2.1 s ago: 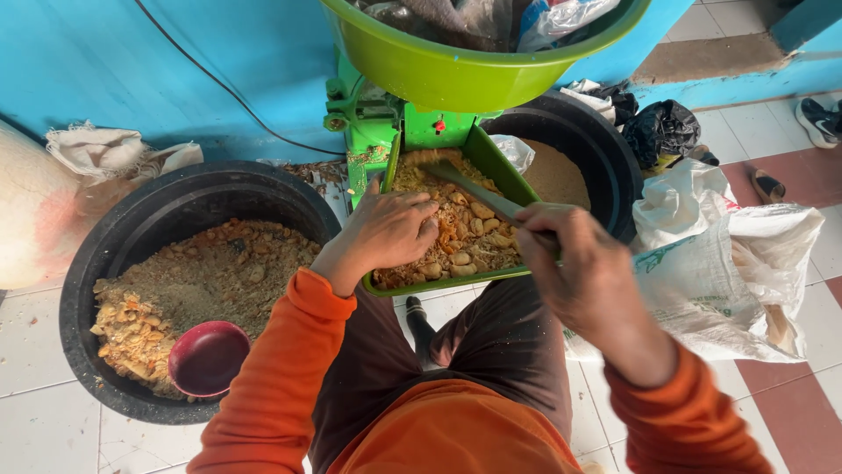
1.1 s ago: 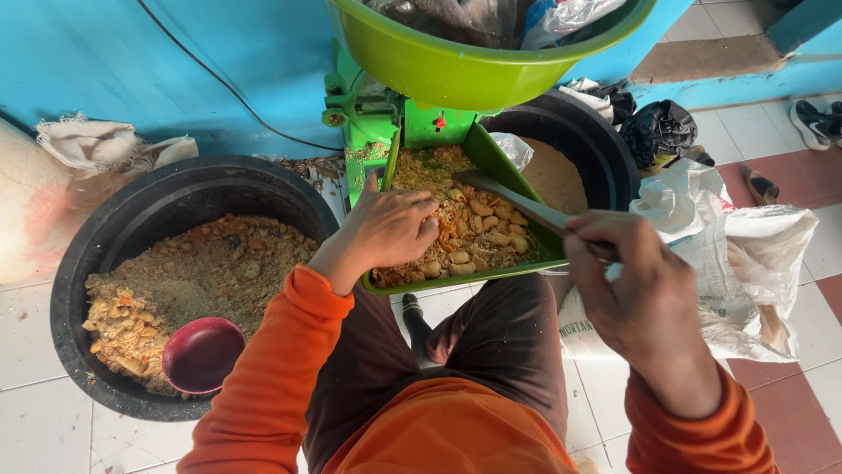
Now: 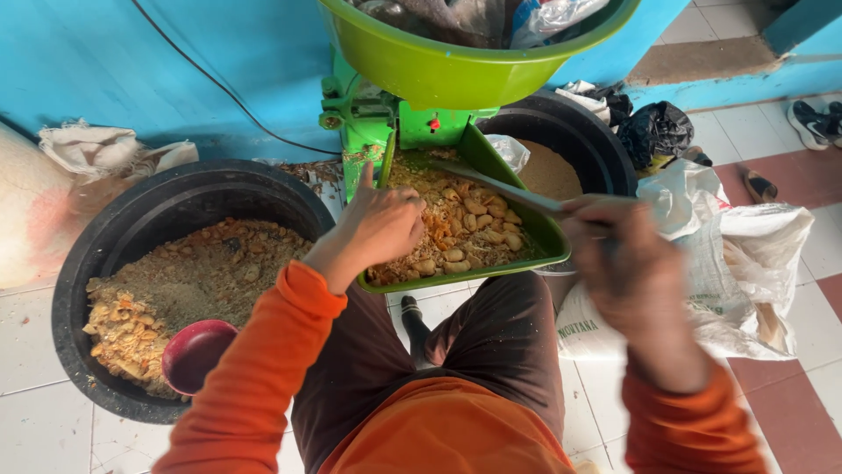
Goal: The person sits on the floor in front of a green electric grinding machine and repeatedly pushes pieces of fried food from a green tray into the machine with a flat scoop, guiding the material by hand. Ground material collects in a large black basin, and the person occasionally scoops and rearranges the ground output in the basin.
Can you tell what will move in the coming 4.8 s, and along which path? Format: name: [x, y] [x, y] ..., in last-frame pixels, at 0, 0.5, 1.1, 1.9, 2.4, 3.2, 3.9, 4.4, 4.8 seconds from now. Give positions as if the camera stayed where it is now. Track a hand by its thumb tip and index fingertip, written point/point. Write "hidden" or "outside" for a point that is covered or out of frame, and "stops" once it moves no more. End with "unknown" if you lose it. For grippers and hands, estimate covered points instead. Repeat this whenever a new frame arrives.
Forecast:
long flat wooden spatula: [516, 192] [552, 201] [481, 194] [467, 206] [468, 205] [574, 206] [512, 200] [473, 205] [460, 209]
left hand: [414, 216]/[417, 207] [443, 207]/[454, 204] [416, 218]/[406, 221] [420, 228]/[403, 225] [419, 230]/[407, 222] [439, 208]/[409, 224] [409, 226]/[406, 212] [410, 228]/[405, 221] [411, 227]/[399, 231]
right hand: [573, 226]/[589, 218] [598, 223]/[618, 207] [502, 244]/[514, 237] [501, 244]/[515, 240] [489, 251]/[498, 246] [626, 223]/[642, 206] [544, 245]/[563, 239] [501, 245]/[514, 239] [489, 257]/[502, 252]

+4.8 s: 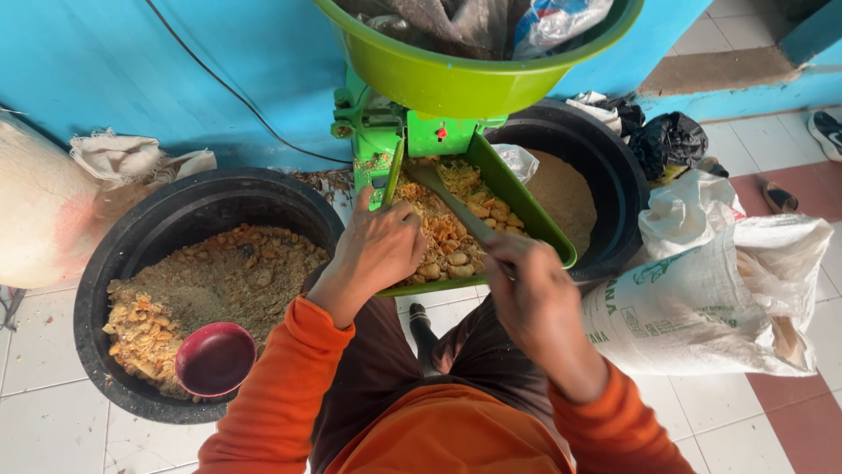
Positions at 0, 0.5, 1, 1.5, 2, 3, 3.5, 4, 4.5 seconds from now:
long flat wooden spatula: [464, 215] [530, 218] [497, 213] [494, 225] [457, 207] [552, 241] [472, 208] [539, 208] [499, 205]
left hand: [418, 234]/[406, 237] [438, 206]/[403, 229] [433, 210]/[395, 238] [426, 223]/[419, 229] [428, 227]/[414, 226] [434, 216]/[428, 180] [427, 230]/[423, 206] [437, 229]/[441, 207] [449, 210]/[436, 215]
right hand: [493, 262]/[505, 258] [570, 258]/[587, 254] [515, 252]/[522, 246] [541, 258]/[557, 252] [482, 254]/[492, 253] [599, 280]/[620, 271] [505, 263]/[515, 256] [598, 247]/[613, 240] [529, 252]/[538, 246]

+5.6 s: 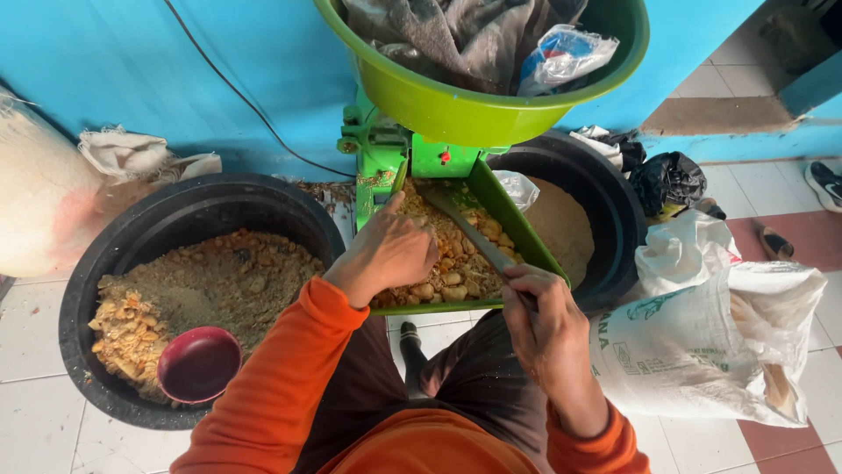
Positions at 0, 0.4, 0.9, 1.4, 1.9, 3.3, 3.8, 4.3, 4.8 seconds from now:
long flat wooden spatula: [478, 238] [511, 240] [538, 244] [491, 232] [492, 234] [503, 231] [506, 234] [471, 222] [467, 229]
left hand: [430, 244]/[409, 245] [433, 241]/[412, 242] [437, 238]/[427, 233] [434, 243]/[416, 251] [430, 246]/[418, 248] [449, 252]/[423, 248] [437, 252]/[420, 250] [423, 260]/[411, 255] [425, 270]/[421, 254]
right hand: [507, 288]/[517, 281] [553, 285]/[563, 276] [592, 286]/[607, 276] [526, 283]/[535, 277] [520, 280]/[525, 277] [546, 281]/[558, 275] [540, 288]/[554, 281] [499, 280]/[508, 270] [511, 285]/[523, 277]

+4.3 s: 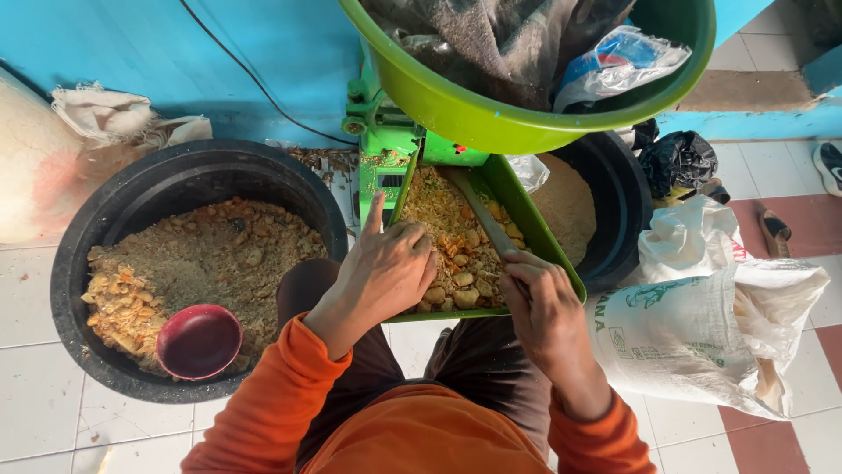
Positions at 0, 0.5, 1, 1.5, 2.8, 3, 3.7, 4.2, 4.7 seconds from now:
long flat wooden spatula: [487, 222] [486, 236] [465, 228] [587, 279] [554, 263] [579, 288] [564, 277] [542, 261] [517, 237]
left hand: [431, 255]/[418, 248] [434, 265]/[428, 246] [432, 263]/[425, 245] [457, 245]/[440, 220] [467, 257]/[467, 218] [480, 254]/[475, 229] [428, 217]/[425, 215] [430, 191]/[434, 191] [430, 186]/[439, 188]
right hand: [513, 285]/[524, 277] [529, 298]/[543, 292] [480, 293]/[490, 285] [638, 327]/[660, 317] [579, 306]/[598, 302] [624, 347]/[646, 347] [592, 335]/[614, 332] [561, 298]/[583, 299] [534, 295]/[550, 296]

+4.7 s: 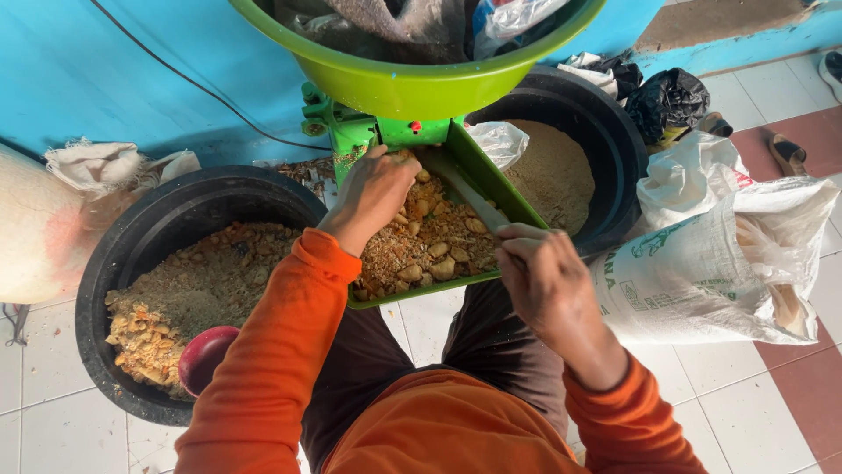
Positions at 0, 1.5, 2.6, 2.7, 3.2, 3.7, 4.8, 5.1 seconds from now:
long flat wooden spatula: [476, 201] [591, 254] [475, 204] [483, 207] [521, 214] [477, 213] [454, 217] [460, 207]
left hand: [401, 172]/[411, 173] [415, 176]/[411, 192] [425, 190]/[419, 174] [417, 191]/[406, 191] [422, 193]/[408, 195] [410, 207]/[400, 192] [407, 203]/[393, 209] [412, 208]/[405, 202]
right hand: [505, 256]/[518, 253] [668, 303]/[704, 292] [504, 250]/[514, 249] [510, 250]/[521, 247] [573, 258]/[584, 254] [514, 262]/[521, 257] [486, 266]/[494, 262] [490, 257]/[496, 249]

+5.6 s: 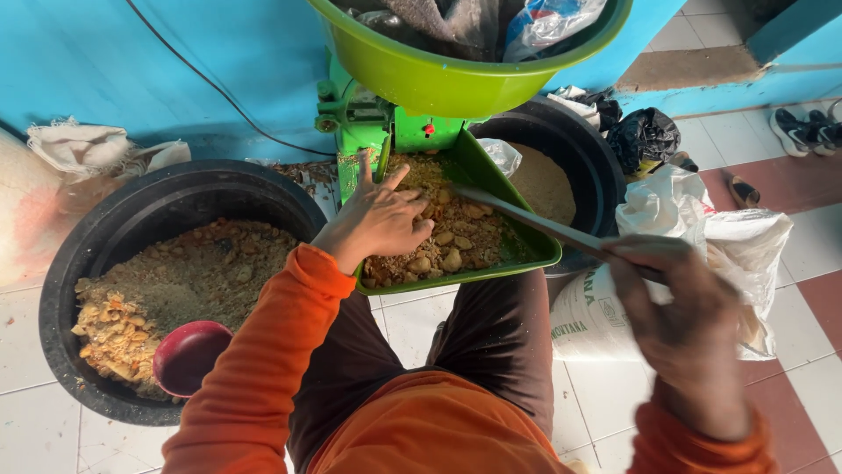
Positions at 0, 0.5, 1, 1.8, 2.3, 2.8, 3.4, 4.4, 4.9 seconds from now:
long flat wooden spatula: [550, 226] [477, 201] [493, 207] [537, 233] [529, 235] [503, 220] [482, 210] [588, 242] [591, 247]
left hand: [428, 222]/[420, 203] [418, 212]/[403, 208] [405, 181]/[411, 182] [414, 176]/[408, 180] [397, 183]/[389, 183] [230, 440]/[216, 444] [331, 273]/[325, 256] [444, 214]/[444, 219] [425, 256]/[434, 247]
right hand: [607, 261]/[619, 253] [506, 251]/[514, 245] [516, 251]/[524, 247] [579, 271]/[595, 264] [580, 270]/[598, 263] [532, 253]/[553, 248] [510, 253]/[524, 250] [671, 283]/[694, 288] [655, 290]/[677, 281]

